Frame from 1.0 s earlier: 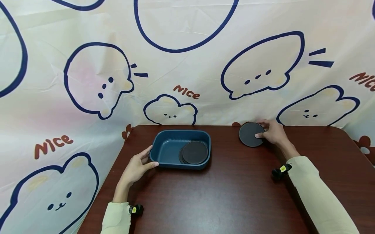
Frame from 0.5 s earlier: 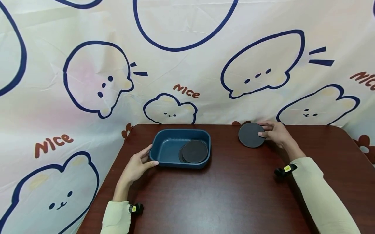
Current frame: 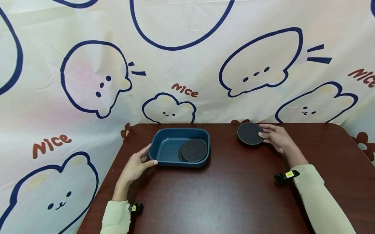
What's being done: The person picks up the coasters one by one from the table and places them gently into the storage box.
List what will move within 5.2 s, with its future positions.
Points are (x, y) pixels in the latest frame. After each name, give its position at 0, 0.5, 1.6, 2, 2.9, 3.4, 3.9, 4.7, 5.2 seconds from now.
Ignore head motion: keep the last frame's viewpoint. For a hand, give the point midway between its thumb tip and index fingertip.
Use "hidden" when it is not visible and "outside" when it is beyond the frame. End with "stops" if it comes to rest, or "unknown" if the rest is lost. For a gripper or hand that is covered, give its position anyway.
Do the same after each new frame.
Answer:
round dark gray coaster: (250, 134) (250, 137) (250, 140) (250, 142) (250, 146) (242, 144) (235, 143) (222, 141) (215, 142)
right hand: (255, 129) (253, 132) (255, 136) (256, 137) (255, 141) (248, 139) (241, 138) (228, 137) (222, 137)

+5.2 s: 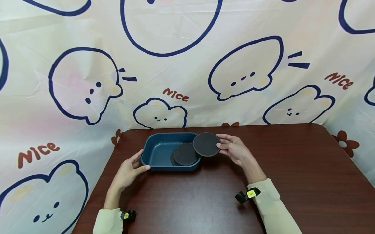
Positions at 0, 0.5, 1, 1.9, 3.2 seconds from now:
round dark gray coaster: (207, 144) (198, 145) (191, 148) (187, 149) hidden
right hand: (213, 139) (205, 139) (198, 141) (191, 140) unknown

